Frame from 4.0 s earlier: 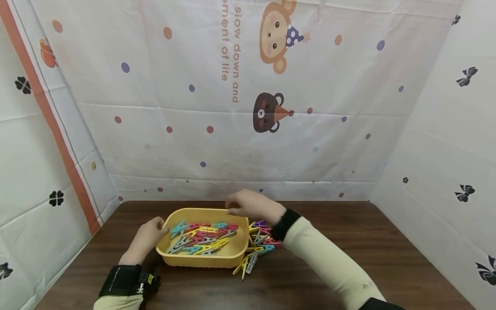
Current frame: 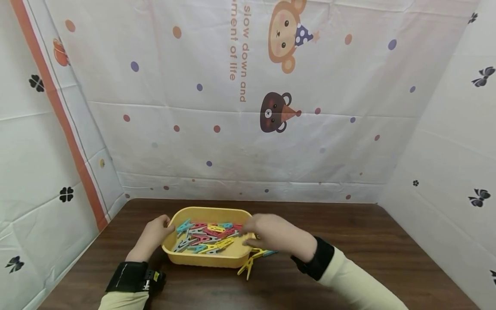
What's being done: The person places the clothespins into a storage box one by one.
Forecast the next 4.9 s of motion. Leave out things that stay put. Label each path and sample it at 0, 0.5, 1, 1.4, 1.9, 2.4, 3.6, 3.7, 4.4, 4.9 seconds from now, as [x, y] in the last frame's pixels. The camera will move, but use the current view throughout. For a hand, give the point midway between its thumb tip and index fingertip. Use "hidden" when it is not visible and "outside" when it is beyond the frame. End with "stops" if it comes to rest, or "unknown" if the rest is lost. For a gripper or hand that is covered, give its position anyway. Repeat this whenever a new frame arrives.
yellow clothespin: [246, 268] [246, 271] [250, 275] [253, 276] [257, 261] [229, 221] hidden hidden hidden hidden
right hand: [242, 246] [251, 279] [253, 277] [255, 277] [264, 266] [234, 227] [207, 220] [219, 214] [266, 245] [264, 244]

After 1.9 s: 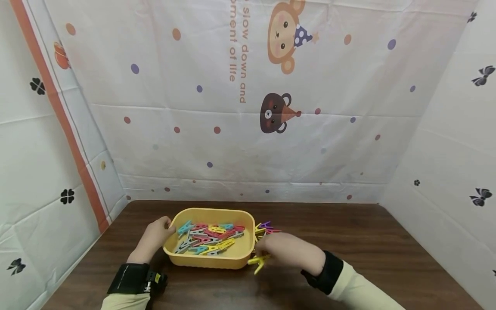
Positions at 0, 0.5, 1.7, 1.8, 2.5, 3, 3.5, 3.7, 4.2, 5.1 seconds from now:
yellow clothespin: [258, 262] [230, 222] hidden hidden hidden hidden hidden hidden hidden hidden
gray clothespin: [266, 241] [266, 241] [266, 241] [266, 241] [266, 241] [265, 240] [270, 226] [263, 214] [216, 202] [219, 231]
right hand: [265, 266] [235, 227] [208, 221] [220, 215] [267, 246] [265, 245] [271, 229] [263, 218] [217, 206] [211, 232]

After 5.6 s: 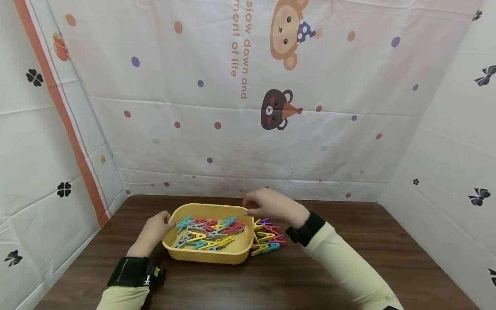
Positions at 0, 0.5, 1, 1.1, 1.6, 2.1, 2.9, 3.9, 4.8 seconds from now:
teal clothespin: [271, 247] [271, 247] [269, 250] [269, 249] [274, 245] [236, 205] hidden [215, 222] [215, 222]
right hand: [244, 216] [272, 251] [275, 254] [275, 254] [279, 248] [239, 212] [209, 221] [267, 245] [262, 250]

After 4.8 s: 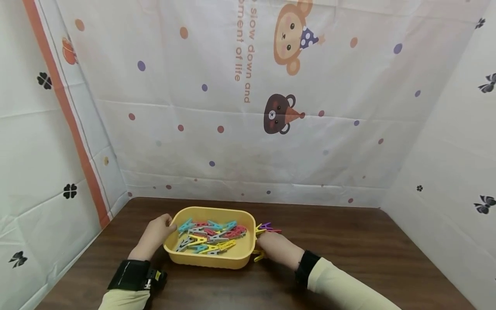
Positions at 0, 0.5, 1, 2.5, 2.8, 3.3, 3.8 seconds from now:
yellow clothespin: [260, 255] [259, 255] [264, 242] [198, 230] stops
right hand: [262, 254] [262, 255] [270, 242] [223, 212] [265, 227] [281, 248] [282, 248]

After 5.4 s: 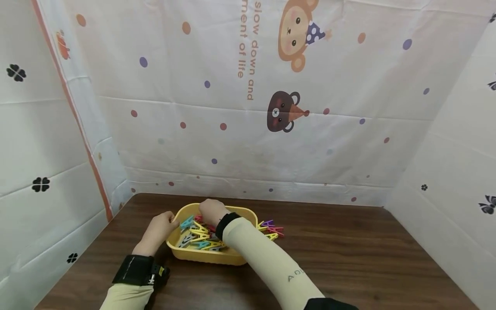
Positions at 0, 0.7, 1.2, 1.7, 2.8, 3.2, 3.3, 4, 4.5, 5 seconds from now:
yellow clothespin: [269, 240] [269, 240] [269, 240] [270, 233] [188, 229] [183, 235] stops
right hand: [206, 218] [257, 211] [271, 241] [274, 234] [192, 228] [189, 234] [188, 234] [222, 216] [277, 228] [281, 236]

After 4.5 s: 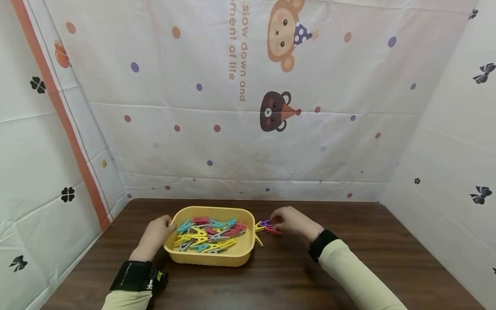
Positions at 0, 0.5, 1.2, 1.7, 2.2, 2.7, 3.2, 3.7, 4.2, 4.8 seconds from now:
red clothespin: [274, 231] [273, 230] [273, 226] [218, 220] [180, 244] stops
right hand: [274, 226] [278, 235] [277, 229] [220, 228] [184, 249] [188, 234] [243, 207] [269, 218] [269, 228] [270, 216]

